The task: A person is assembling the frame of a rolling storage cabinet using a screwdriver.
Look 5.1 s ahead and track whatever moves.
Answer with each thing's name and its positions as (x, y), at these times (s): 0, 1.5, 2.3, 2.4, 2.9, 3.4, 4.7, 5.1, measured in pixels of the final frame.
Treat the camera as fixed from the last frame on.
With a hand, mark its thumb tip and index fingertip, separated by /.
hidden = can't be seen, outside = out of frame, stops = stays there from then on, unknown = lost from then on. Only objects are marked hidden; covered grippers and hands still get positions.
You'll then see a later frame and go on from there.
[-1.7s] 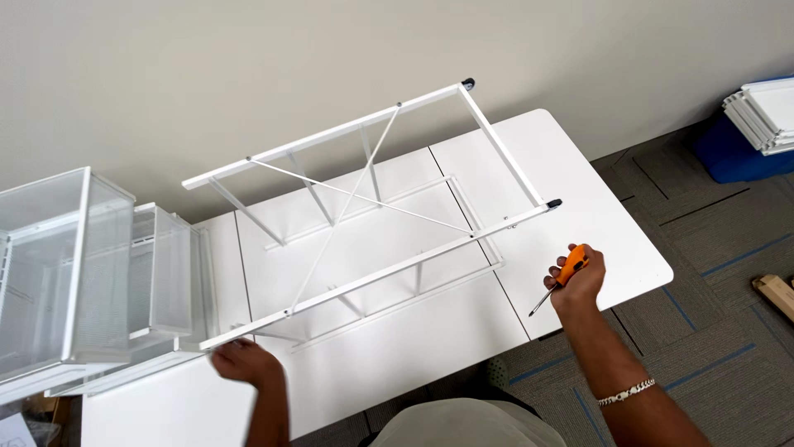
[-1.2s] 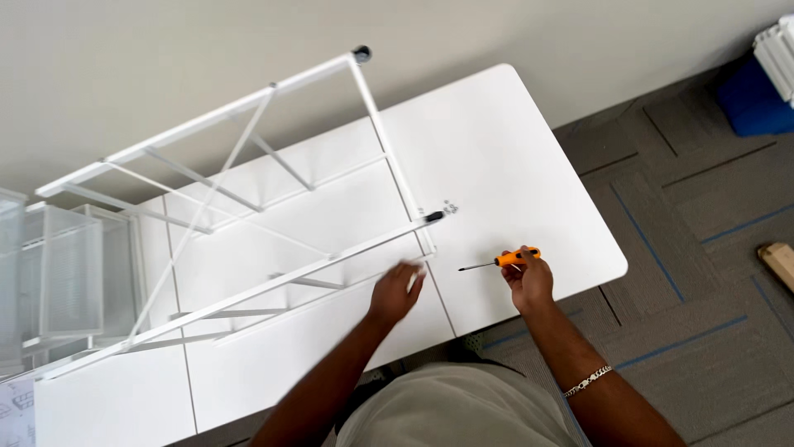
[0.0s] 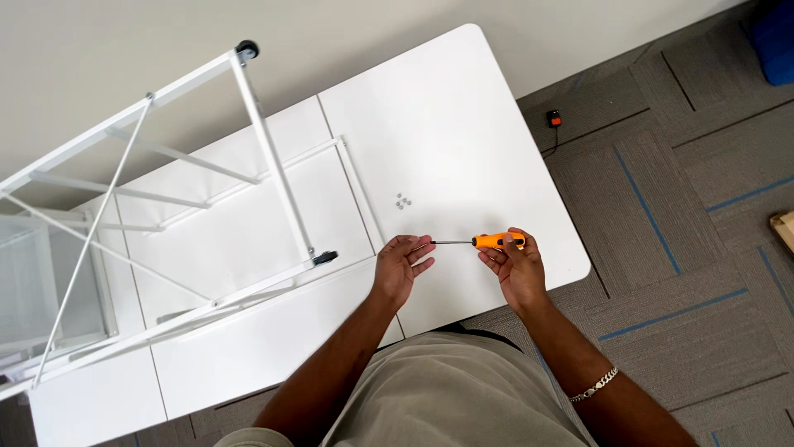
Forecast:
orange-handled screwdriver: (486, 241) (233, 387) (207, 383) (211, 377) (201, 351) (80, 345) outside outside
small metal screw: (431, 242) (245, 338) (182, 364) (186, 361) (141, 373) (48, 379) (3, 401) outside
left hand: (414, 240)/(415, 240) (237, 337)/(238, 338) (171, 368)/(183, 367) (171, 366)/(190, 363) (82, 391)/(47, 381) (71, 357)/(76, 341) (57, 373)/(62, 352) outside
right hand: (509, 234)/(511, 231) (248, 397)/(253, 393) (214, 392)/(230, 364) (219, 386)/(237, 357) (206, 358)/(231, 316) (64, 344)/(89, 298) outside outside

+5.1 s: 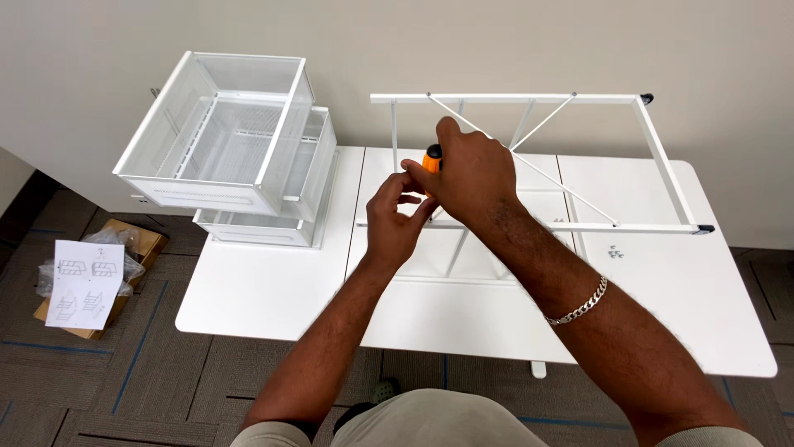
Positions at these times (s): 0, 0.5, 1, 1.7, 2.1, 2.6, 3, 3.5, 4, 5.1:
orange-handled screwdriver: (431, 164) (437, 175) (431, 178) (419, 177) (429, 178) (426, 177) (427, 179) (417, 178) (440, 173) (441, 177)
left hand: (438, 197)/(424, 180) (440, 186)/(435, 162) (440, 190)/(431, 163) (420, 188)/(416, 161) (432, 194)/(420, 158) (435, 195)/(422, 158) (426, 192)/(426, 169) (426, 194)/(429, 165) (440, 200)/(417, 152) (444, 202)/(434, 178)
right hand: (410, 169)/(444, 154) (433, 172)/(438, 158) (426, 168)/(434, 154) (432, 165)/(420, 146) (422, 170)/(430, 150) (422, 168)/(422, 147) (418, 174)/(415, 152) (425, 172)/(418, 151) (423, 172)/(435, 151) (427, 169)/(434, 143)

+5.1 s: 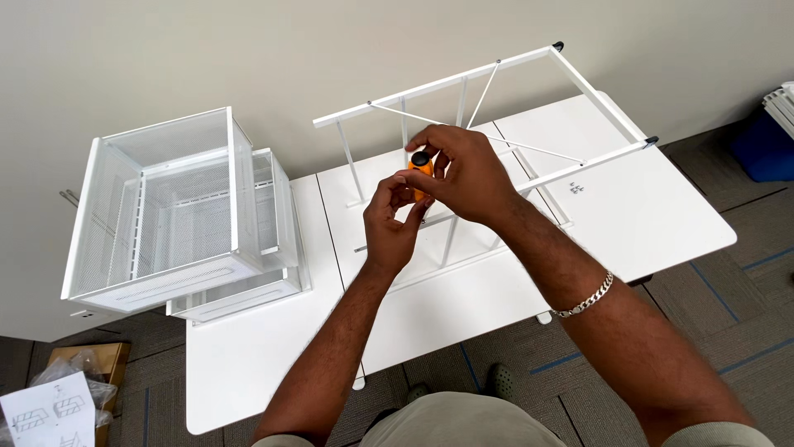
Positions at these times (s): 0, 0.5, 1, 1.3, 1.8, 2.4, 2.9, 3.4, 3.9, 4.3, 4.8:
orange-handled screwdriver: (421, 178) (412, 185) (514, 166) (611, 228) (688, 279) (704, 264) (693, 239) (717, 244) (780, 228) outside (761, 246)
small metal screw: hidden hidden hidden hidden hidden hidden hidden hidden (693, 214) (683, 235) (635, 237)
left hand: (429, 199)/(411, 180) (422, 205)/(408, 182) (474, 272)/(471, 258) (551, 276)/(551, 272) (603, 263)/(602, 262) (571, 200)/(568, 196) (570, 201)/(566, 202) (596, 189)/(598, 187) (680, 211)/(676, 207) (680, 234)/(670, 228) (629, 234)/(623, 230)
right hand: (408, 174)/(406, 147) (402, 185)/(396, 154) (544, 143)/(545, 124) (650, 210)/(640, 204) (725, 282)/(713, 279) (743, 263)/(727, 262) (728, 235)/(715, 235) (755, 242)/(740, 241) outside outside (793, 268)/(792, 257)

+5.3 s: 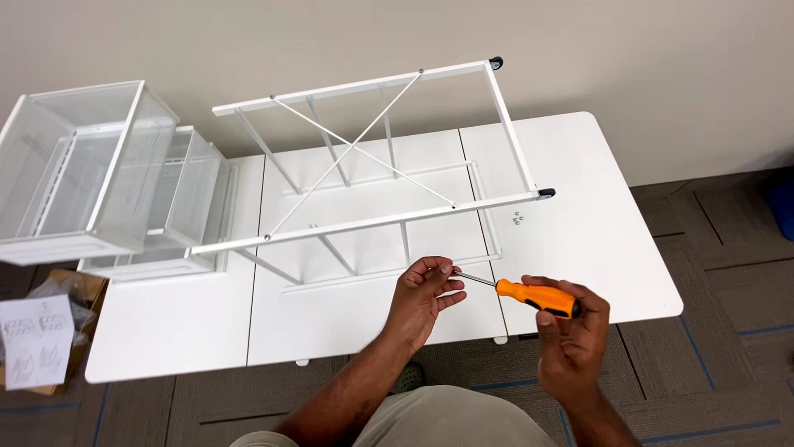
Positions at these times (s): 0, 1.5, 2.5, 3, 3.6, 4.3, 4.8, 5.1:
orange-handled screwdriver: (519, 292) (526, 175) (458, 165) (444, 163) (446, 146) (469, 151) stops
small metal screw: (452, 272) (456, 196) (452, 198) hidden hidden (457, 196) (462, 190) hidden
left hand: (449, 266)/(450, 265) (446, 210)/(448, 203) (445, 211)/(451, 206) (446, 211)/(451, 205) (449, 203)/(454, 197) (450, 203)/(454, 199) (465, 173)/(469, 163) (476, 172)/(472, 152)
right hand: (545, 314)/(562, 288) (558, 167)/(577, 141) (460, 172)/(446, 146) (434, 175)/(436, 139) (440, 160)/(441, 120) (457, 164)/(476, 136) (463, 146)/(476, 107) (457, 144)/(459, 124)

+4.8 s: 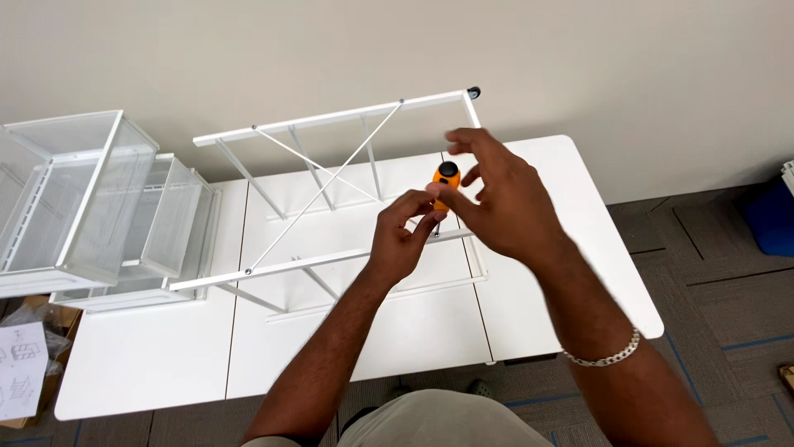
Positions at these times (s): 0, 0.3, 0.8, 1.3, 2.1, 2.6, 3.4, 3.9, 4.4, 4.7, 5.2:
orange-handled screwdriver: (443, 190) (444, 192) (436, 192) (436, 189) (434, 194) (438, 191) (432, 190) (442, 190) (424, 194) (433, 187) (433, 189)
left hand: (443, 213)/(446, 202) (452, 213)/(448, 194) (443, 213)/(430, 181) (443, 213)/(429, 180) (430, 207)/(440, 185) (444, 212)/(436, 190) (438, 214)/(421, 179) (442, 215)/(427, 202) (422, 209)/(436, 195) (435, 214)/(431, 198) (443, 216)/(438, 201)
right hand: (436, 192)/(448, 154) (432, 188)/(433, 169) (428, 196)/(431, 166) (427, 193)/(434, 163) (436, 187)/(425, 161) (431, 189)/(427, 160) (417, 196)/(430, 166) (425, 192)/(434, 168) (425, 195)/(414, 166) (419, 191)/(436, 161) (425, 190)/(419, 166)

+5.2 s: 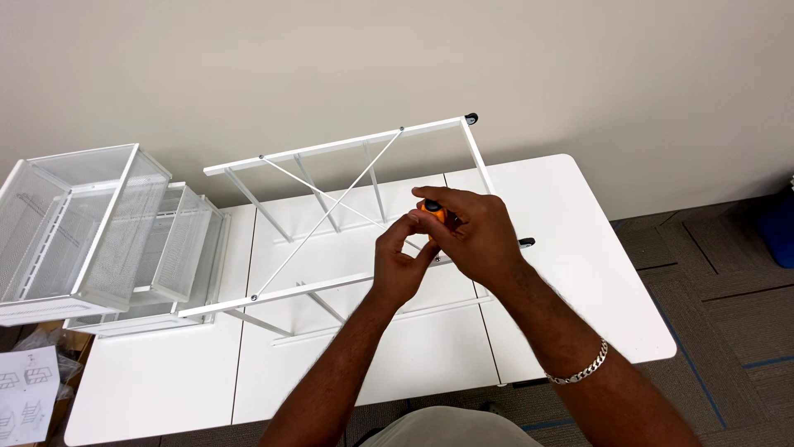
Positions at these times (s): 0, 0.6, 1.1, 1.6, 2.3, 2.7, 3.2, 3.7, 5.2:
orange-handled screwdriver: (432, 215) (430, 217) (338, 270) (259, 268) (293, 229) (284, 240) (241, 256) (254, 250) (439, 88)
left hand: (442, 240)/(437, 226) (432, 256)/(420, 223) (287, 312)/(291, 299) (278, 296)/(282, 290) (255, 274)/(267, 276) (259, 279)/(270, 280) (260, 277)/(254, 260) (264, 271)/(263, 264) (267, 300)/(269, 301)
right hand: (423, 216)/(416, 194) (420, 226)/(415, 185) (342, 236)/(346, 216) (258, 282)/(251, 221) (292, 224)/(313, 184) (280, 241)/(297, 194) (230, 275)/(215, 231) (240, 264)/(240, 225) (440, 88)/(466, 50)

